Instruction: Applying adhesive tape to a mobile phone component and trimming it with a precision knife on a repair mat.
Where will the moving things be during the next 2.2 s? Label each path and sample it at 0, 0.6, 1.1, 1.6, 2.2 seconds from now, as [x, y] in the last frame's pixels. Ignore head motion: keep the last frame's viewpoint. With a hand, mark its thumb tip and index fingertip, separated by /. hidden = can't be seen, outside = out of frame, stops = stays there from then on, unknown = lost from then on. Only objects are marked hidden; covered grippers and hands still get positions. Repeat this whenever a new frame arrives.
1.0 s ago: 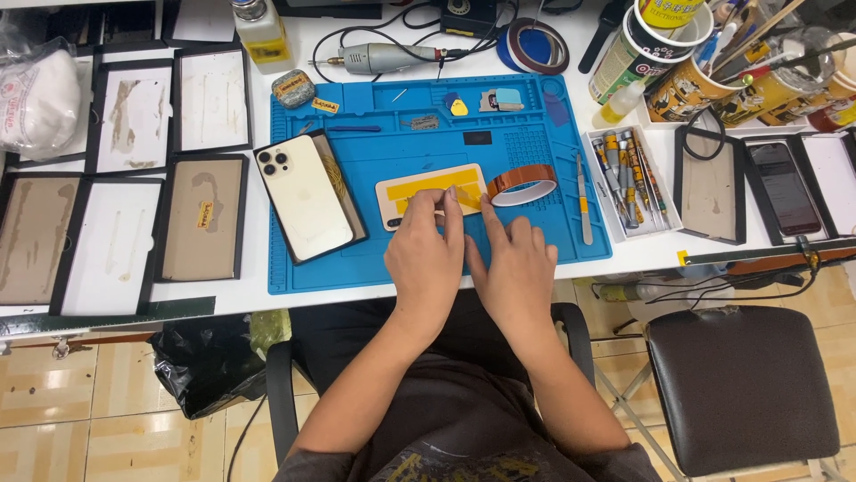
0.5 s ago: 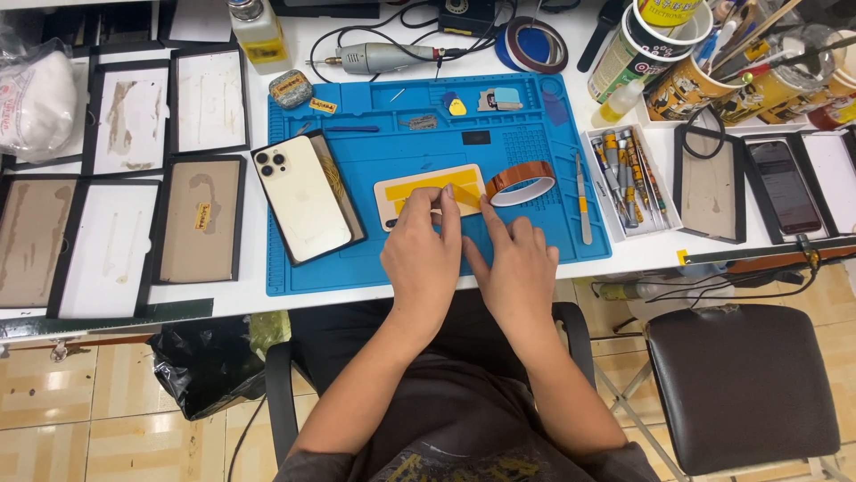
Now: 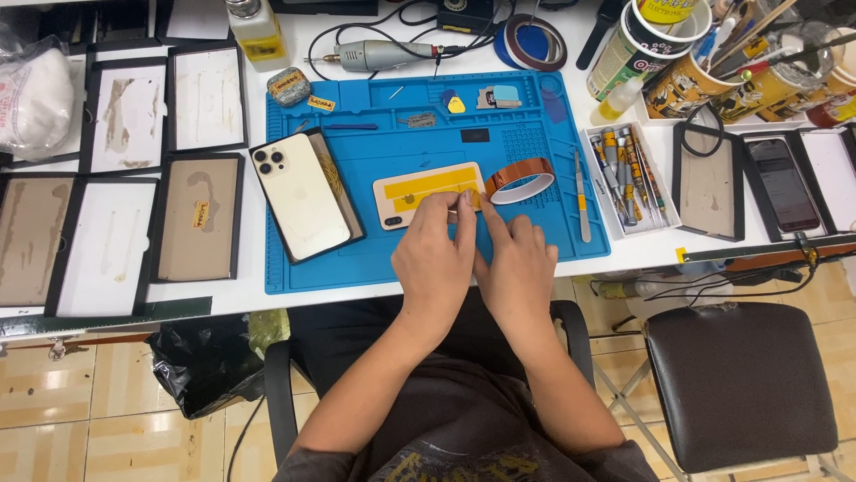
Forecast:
left hand: [468, 199]/[461, 205] [451, 197]/[446, 205] [430, 209]/[426, 216] [420, 211]/[419, 220] [430, 228]/[411, 219]

